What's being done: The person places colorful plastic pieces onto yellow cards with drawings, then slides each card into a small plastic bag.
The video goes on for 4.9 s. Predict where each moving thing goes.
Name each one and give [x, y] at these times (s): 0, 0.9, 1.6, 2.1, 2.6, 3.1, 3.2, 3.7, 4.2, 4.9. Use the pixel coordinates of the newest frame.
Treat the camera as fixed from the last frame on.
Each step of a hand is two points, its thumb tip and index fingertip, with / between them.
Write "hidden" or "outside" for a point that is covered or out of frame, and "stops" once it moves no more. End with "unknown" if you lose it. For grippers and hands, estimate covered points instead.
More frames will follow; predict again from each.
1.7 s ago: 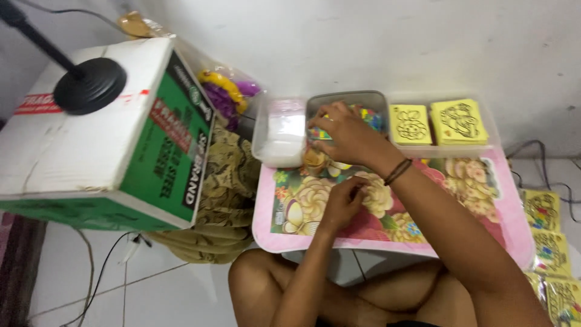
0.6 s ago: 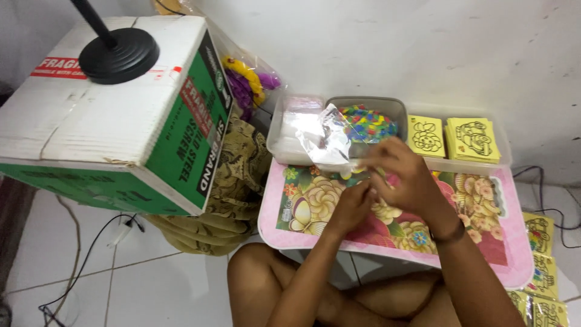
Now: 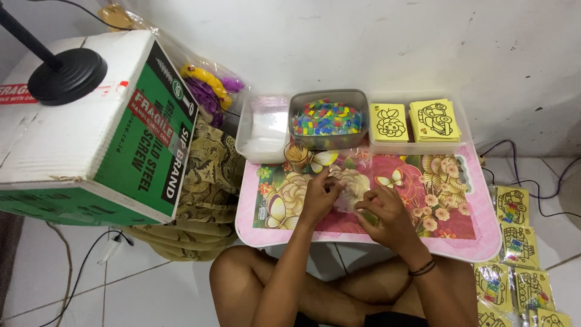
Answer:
small clear plastic bag: [350, 188] [353, 185] [357, 194] [358, 196] [360, 196] [361, 195] [363, 194] [368, 188] [370, 188] [367, 179]
left hand: [344, 183]/[343, 167] [346, 182]/[341, 166] [355, 190]/[353, 169] [355, 189]/[359, 191] [356, 190]/[351, 195] [356, 187]/[355, 193] [355, 191]/[356, 183] [355, 192]/[353, 169] stops
right hand: [356, 213]/[356, 208] [348, 214]/[347, 215] [379, 180]/[367, 170] [372, 177]/[371, 177] [378, 175]/[371, 172] [381, 171]/[372, 179] [385, 166]/[374, 176] [393, 167]/[381, 174] [400, 160]/[391, 163] [388, 163]/[383, 167]

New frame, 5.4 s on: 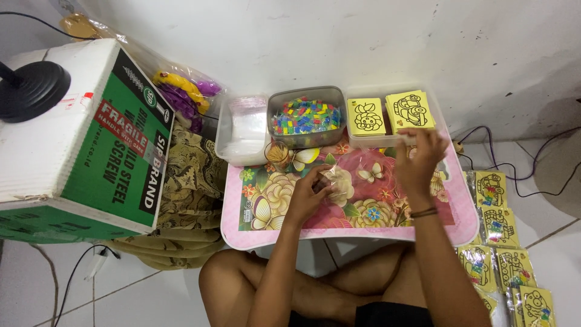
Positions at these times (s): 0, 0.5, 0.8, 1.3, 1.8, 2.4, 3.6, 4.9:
yellow card with car drawing: [411, 111] [411, 121] [420, 99] [396, 150] [397, 152] [386, 168] [344, 191] [327, 175]
left hand: [335, 188]/[332, 168] [336, 186]/[331, 167] [336, 186]/[332, 167] [335, 187]/[330, 169] [335, 188]/[333, 170] [339, 190]/[339, 171] [337, 188]/[336, 173] [314, 180]/[316, 179]
right hand: [400, 139]/[400, 136] [408, 129]/[401, 118] [430, 102]/[412, 96] [420, 162]/[414, 154] [412, 165]/[415, 158] [408, 170]/[411, 155] [364, 188]/[362, 177] [396, 162]/[392, 161]

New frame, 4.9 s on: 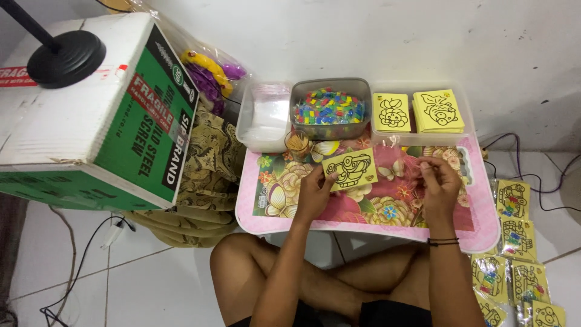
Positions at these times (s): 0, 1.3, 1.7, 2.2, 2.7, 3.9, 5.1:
small clear plastic bag: [366, 166] [357, 171] [365, 175] [368, 175] [366, 175] [366, 178] [364, 185]
yellow card with car drawing: [350, 170] [349, 171] [352, 176] [353, 178] [352, 177] [354, 179] [354, 185]
small packet of colorful pieces: hidden [347, 107] [417, 160] [395, 173] [394, 172] [387, 175] [355, 179]
right hand: [423, 163]/[418, 161] [346, 113]/[338, 98] [420, 168]/[414, 154] [402, 178]/[403, 165] [398, 177]/[402, 167] [389, 176]/[394, 157] [356, 176]/[366, 172]

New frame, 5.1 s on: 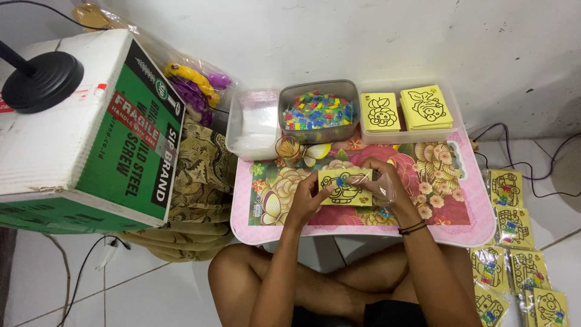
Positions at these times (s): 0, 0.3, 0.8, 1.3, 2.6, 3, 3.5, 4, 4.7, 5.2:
small clear plastic bag: [356, 187] [352, 189] [355, 190] [357, 189] [349, 175] [343, 179] [335, 181] [337, 180] [347, 177] [348, 175]
yellow card with car drawing: [346, 187] [342, 189] [345, 189] [346, 187] [335, 176] [332, 184] [325, 185] [328, 183] [335, 179] [334, 178]
small packet of colorful pieces: [346, 182] [337, 181] [334, 178] [335, 176] [323, 167] hidden hidden hidden [324, 168] [321, 168]
wooden toothpick: hidden hidden hidden hidden hidden hidden hidden [291, 152] [371, 142] [391, 172]
left hand: [329, 187]/[331, 180] [334, 186]/[333, 180] [326, 181]/[332, 183] [324, 179]/[332, 184] [316, 171]/[325, 173] [320, 171]/[325, 179] [318, 172]/[318, 193] [317, 169]/[322, 185] [317, 173]/[324, 178] [314, 171]/[323, 175]
right hand: [347, 179]/[357, 173] [345, 183]/[349, 174] [345, 180]/[347, 174] [346, 178]/[349, 172] [393, 129]/[396, 127] [295, 154]/[288, 147] [293, 160]/[293, 158] [294, 154]/[290, 151] [379, 141]/[382, 137] [399, 171]/[400, 169]

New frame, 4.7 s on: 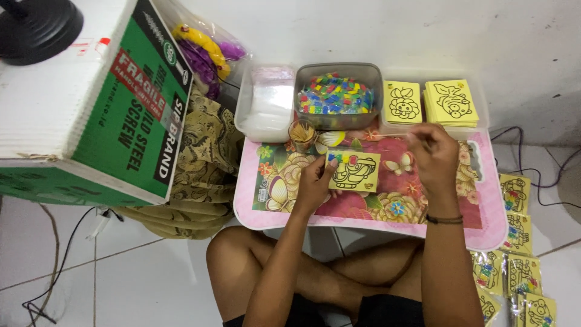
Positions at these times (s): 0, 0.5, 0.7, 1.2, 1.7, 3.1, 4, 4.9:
small clear plastic bag: [365, 170] [365, 168] [366, 169] [362, 169] [362, 171] [359, 164] [376, 170] [370, 186]
yellow card with car drawing: [352, 171] [351, 170] [353, 170] [352, 169] [350, 170] [349, 165] [372, 175] [369, 189]
small packet of colorful pieces: [341, 159] [339, 158] [340, 158] [340, 160] [339, 161] [338, 156] [364, 186] [365, 202]
wooden toothpick: [396, 135] [409, 169] [391, 171] [363, 171] [359, 172] hidden hidden hidden
left hand: [334, 163]/[340, 169] [331, 161]/[339, 166] [334, 161]/[341, 165] [332, 161]/[339, 159] [338, 168]/[339, 161] [338, 163]/[339, 159] [343, 168]/[350, 168] [346, 171]/[349, 157]
right hand: [404, 136]/[408, 131] [419, 168]/[419, 167] [396, 172]/[397, 168] [366, 176]/[368, 169] [364, 176]/[361, 173] [400, 164]/[378, 158] [404, 166]/[440, 151] [388, 172]/[390, 186]

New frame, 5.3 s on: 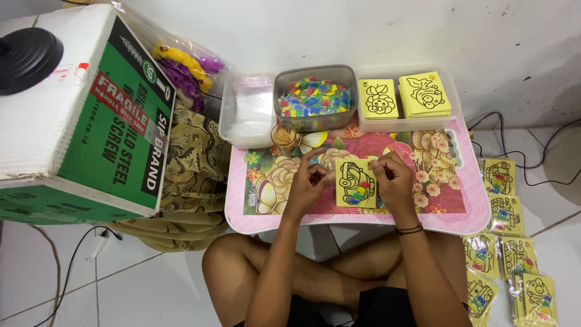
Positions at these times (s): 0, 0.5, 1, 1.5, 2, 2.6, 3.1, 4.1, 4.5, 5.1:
small clear plastic bag: [355, 182] [345, 180] [345, 179] [342, 178] [343, 176] [354, 177] [482, 163] [492, 206] [493, 211] [493, 211]
yellow card with car drawing: [356, 183] [345, 181] [346, 179] [343, 178] [343, 176] [354, 177] [482, 163] [492, 206] [493, 211] [493, 211]
small packet of colorful pieces: [357, 194] [350, 191] [351, 191] [347, 189] [348, 187] [353, 187] [454, 175] hidden hidden hidden
left hand: [333, 176]/[322, 148] [327, 172]/[319, 151] [331, 176]/[328, 167] [329, 172]/[332, 166] [329, 174]/[331, 165] [330, 175]/[330, 165] [326, 172]/[332, 169] [336, 174]/[341, 175] stops
right hand: [372, 158]/[375, 177] [365, 167]/[381, 160] [363, 163]/[369, 163] [364, 175]/[362, 160] [362, 169]/[368, 147] [366, 166]/[378, 148] [469, 157]/[477, 148] [469, 203]/[469, 193] [461, 212]/[459, 202] outside

